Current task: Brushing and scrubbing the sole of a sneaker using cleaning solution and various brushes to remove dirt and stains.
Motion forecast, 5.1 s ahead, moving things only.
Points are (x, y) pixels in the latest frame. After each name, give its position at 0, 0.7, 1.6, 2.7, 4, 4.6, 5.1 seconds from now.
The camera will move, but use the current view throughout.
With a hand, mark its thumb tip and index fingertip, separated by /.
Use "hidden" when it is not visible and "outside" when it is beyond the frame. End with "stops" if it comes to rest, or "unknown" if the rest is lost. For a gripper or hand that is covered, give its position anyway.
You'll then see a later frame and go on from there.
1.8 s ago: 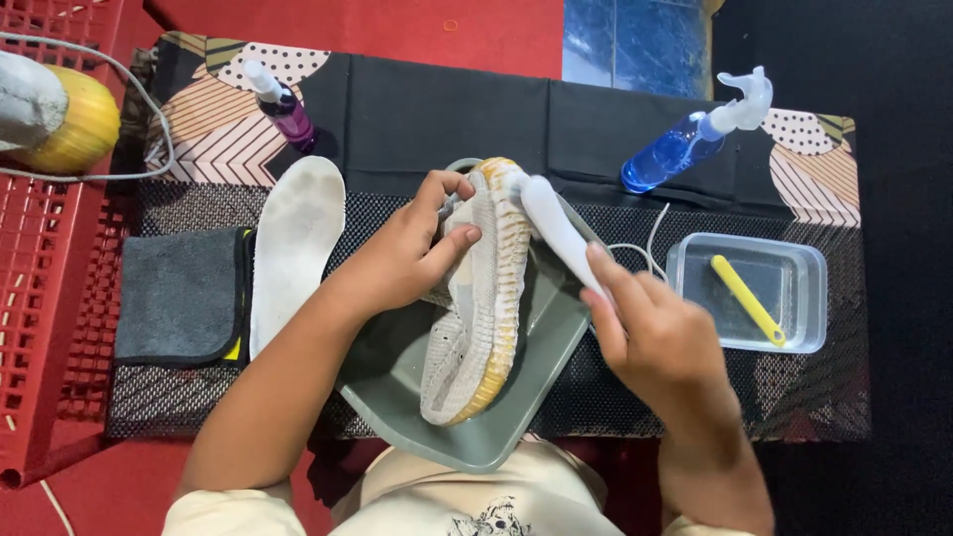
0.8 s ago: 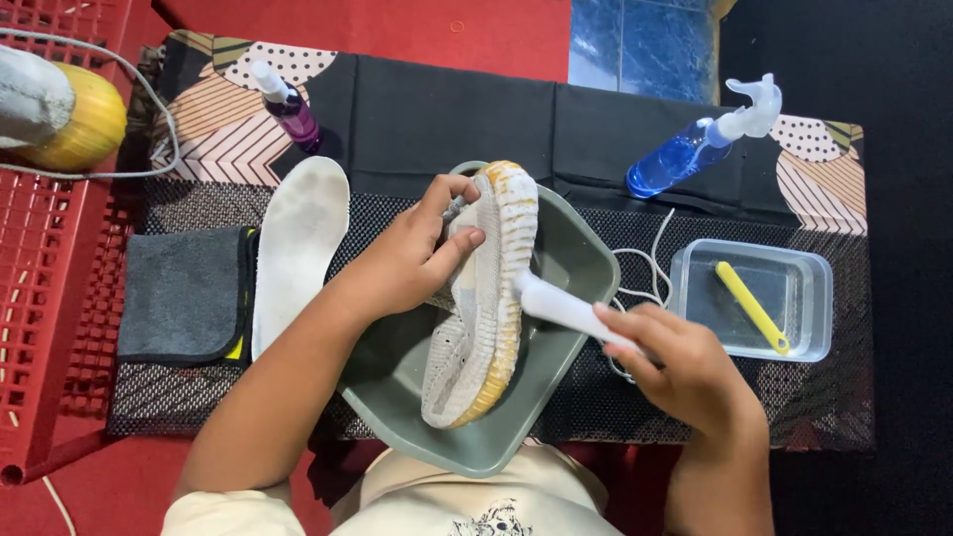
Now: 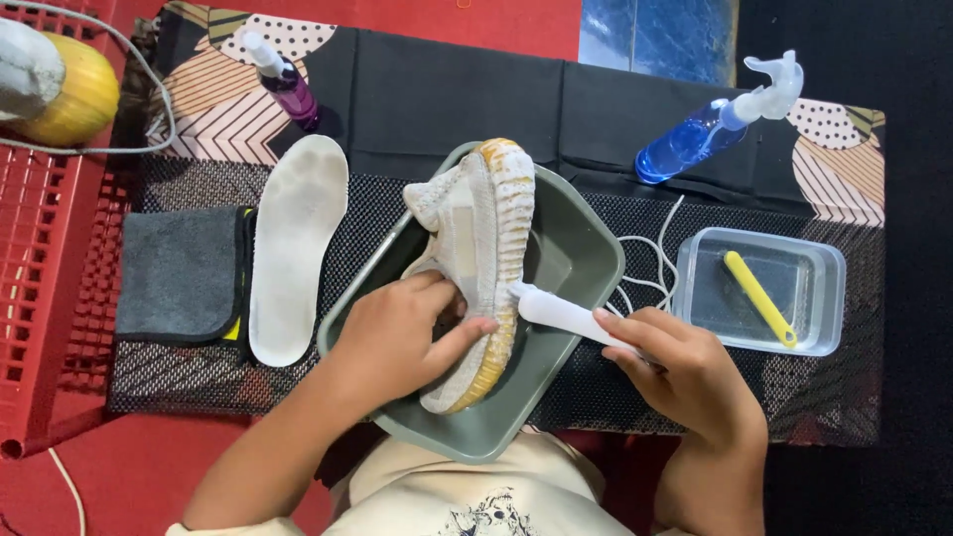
white-handled scrub brush: (578, 322) (571, 328) (571, 335) (571, 338) (574, 325) (570, 290) (582, 257)
left hand: (489, 325)/(449, 321) (476, 308)/(440, 330) (476, 309)/(444, 331) (478, 309)/(446, 331) (475, 308)/(445, 331) (468, 298)/(440, 331) (469, 302)/(439, 334)
right hand: (614, 353)/(598, 316) (627, 362)/(600, 326) (629, 370)/(601, 330) (627, 374)/(600, 333) (620, 354)/(591, 318) (610, 316)/(589, 283) (619, 296)/(601, 256)

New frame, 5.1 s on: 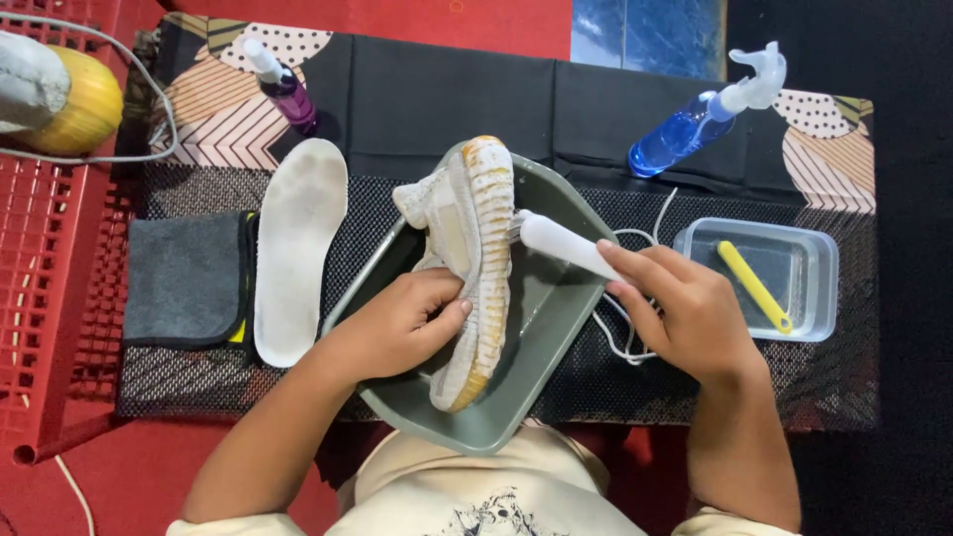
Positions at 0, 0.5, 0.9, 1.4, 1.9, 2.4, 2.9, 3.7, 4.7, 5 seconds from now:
white-handled scrub brush: (578, 250) (569, 275) (559, 368) (562, 248) (570, 305) (565, 241) (563, 281) (566, 307) (552, 305) (552, 304)
left hand: (468, 296)/(439, 327) (464, 294)/(440, 329) (469, 303)/(435, 326) (464, 296)/(440, 329) (468, 296)/(449, 324) (468, 280)/(439, 282) (452, 269)/(460, 250) (451, 263)/(455, 247) (451, 264)/(449, 244) (453, 271)/(456, 235)
right hand: (615, 287)/(596, 248) (609, 300)/(584, 267) (611, 385)/(579, 356) (601, 273)/(580, 240) (609, 324)/(585, 298) (606, 274)/(590, 235) (608, 303)/(585, 272) (606, 331)/(577, 300) (589, 341)/(568, 307) (584, 341)/(574, 298)

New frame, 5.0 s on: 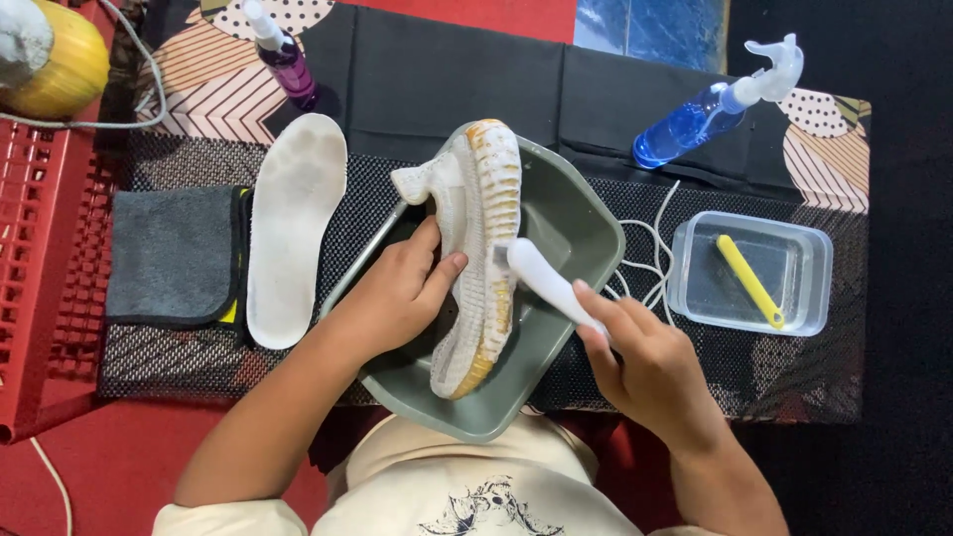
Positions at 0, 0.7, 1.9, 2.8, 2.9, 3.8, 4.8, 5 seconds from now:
white-handled scrub brush: (557, 292) (549, 211) (557, 353) (578, 328) (559, 353) (551, 359) (568, 328) (539, 387)
right hand: (589, 330)/(580, 286) (575, 261)/(566, 219) (602, 379)/(577, 346) (638, 353)/(607, 324) (613, 379)/(584, 349) (607, 383)/(573, 352) (626, 356)/(597, 324) (590, 412)/(557, 376)

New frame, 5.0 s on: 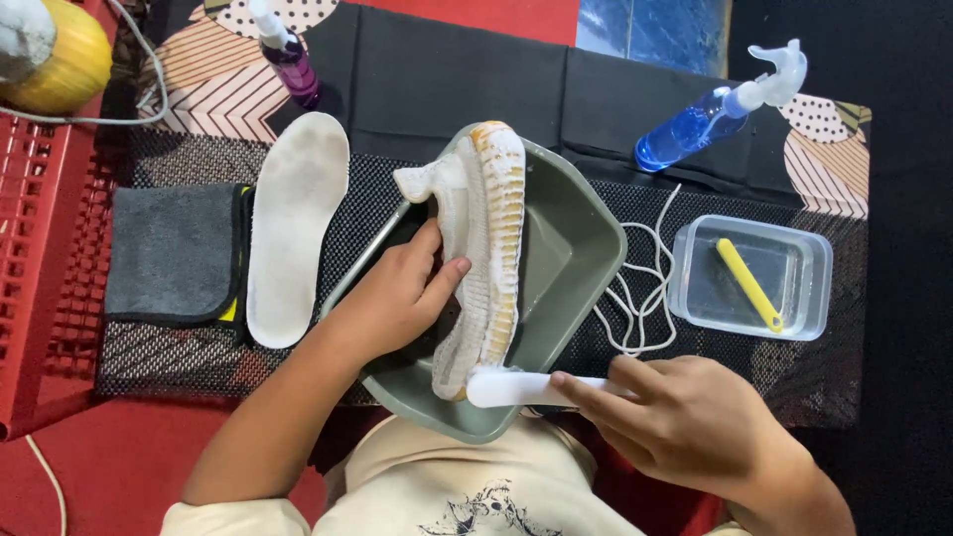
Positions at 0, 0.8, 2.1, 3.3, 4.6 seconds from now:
white knit sneaker with tan ribbed sole: (481, 259) (480, 266) (431, 171) (430, 170) (412, 169)
white-handled scrub brush: (539, 389) (569, 263) (601, 304) (566, 285) (575, 308)
left hand: (461, 262)/(459, 222) (473, 261)/(462, 289) (456, 219)/(468, 221) (464, 214)/(475, 217) (451, 219)/(465, 222)
right hand: (590, 414)/(558, 378) (604, 286)/(579, 252) (621, 359)/(623, 316) (580, 327)/(575, 297) (587, 354)/(595, 326)

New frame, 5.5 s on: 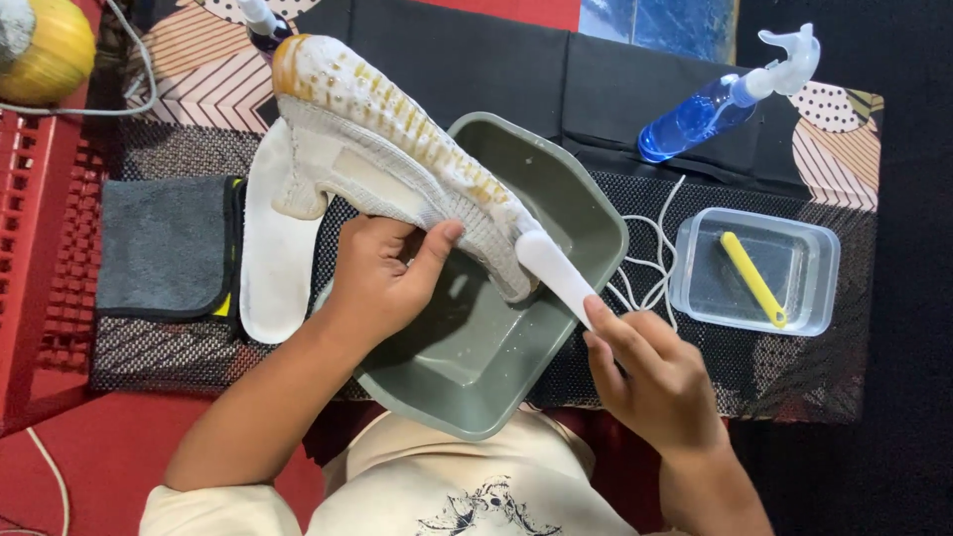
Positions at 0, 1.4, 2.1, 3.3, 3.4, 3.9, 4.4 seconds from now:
white knit sneaker with tan ribbed sole: (399, 167) (404, 153) (448, 191) (458, 254) (460, 256) (467, 269) (465, 271)
white-handled scrub brush: (566, 283) (579, 266) (559, 221) (555, 272) (558, 260) (581, 222) (573, 230)
left hand: (449, 218)/(449, 240) (459, 241)/(428, 283) (461, 269)/(463, 282) (447, 239)/(439, 260) (451, 238)/(443, 260) (455, 253)/(438, 273) (460, 245)/(443, 274)
right hand: (594, 339)/(580, 303) (607, 312)/(595, 278) (579, 274)/(577, 231) (589, 296)/(572, 267) (592, 288)/(580, 258) (604, 264)/(594, 224) (598, 267)/(582, 229)

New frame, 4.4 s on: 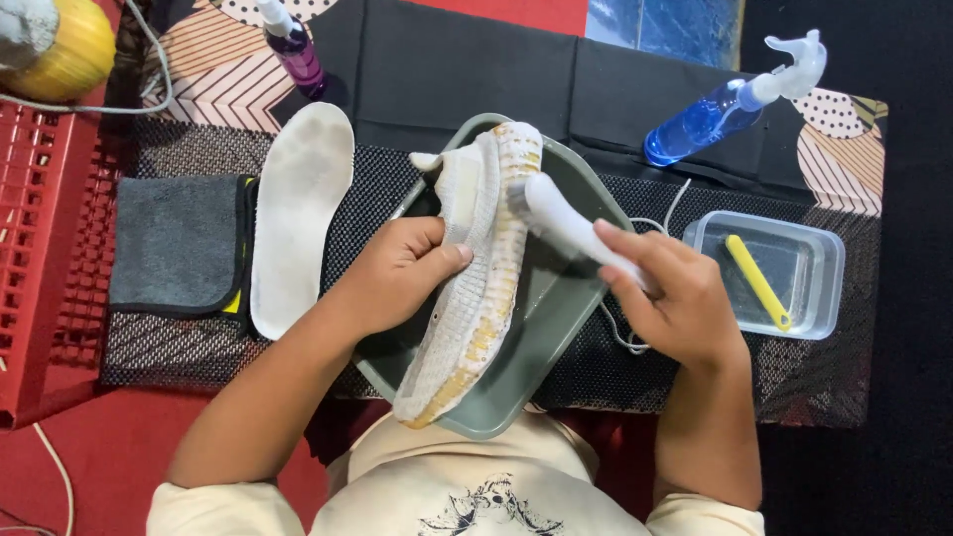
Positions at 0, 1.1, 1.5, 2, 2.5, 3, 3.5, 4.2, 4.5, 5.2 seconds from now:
white knit sneaker with tan ribbed sole: (475, 271) (479, 290) (476, 292) (489, 288) (484, 298) (498, 288) (505, 293) (487, 289) stops
white-handled scrub brush: (581, 232) (630, 259) (636, 266) (630, 275) (598, 278) (621, 284) (613, 311) (563, 354) (565, 332) (553, 343)
left hand: (470, 246)/(453, 273) (521, 313)/(488, 318) (506, 306)/(486, 319) (472, 272)/(440, 304) (466, 259)/(430, 270) (457, 302)/(505, 275) (499, 282)/(518, 277) (473, 272)/(491, 263) (475, 270)/(483, 267) (473, 268)/(479, 262)
right hand: (606, 269)/(590, 231) (639, 292)/(647, 253) (638, 300)/(651, 258) (637, 313)/(646, 267) (607, 311)/(616, 268) (630, 317)/(638, 274) (645, 342)/(644, 310) (596, 376)/(584, 340) (585, 361)/(575, 321) (578, 369)/(566, 334)

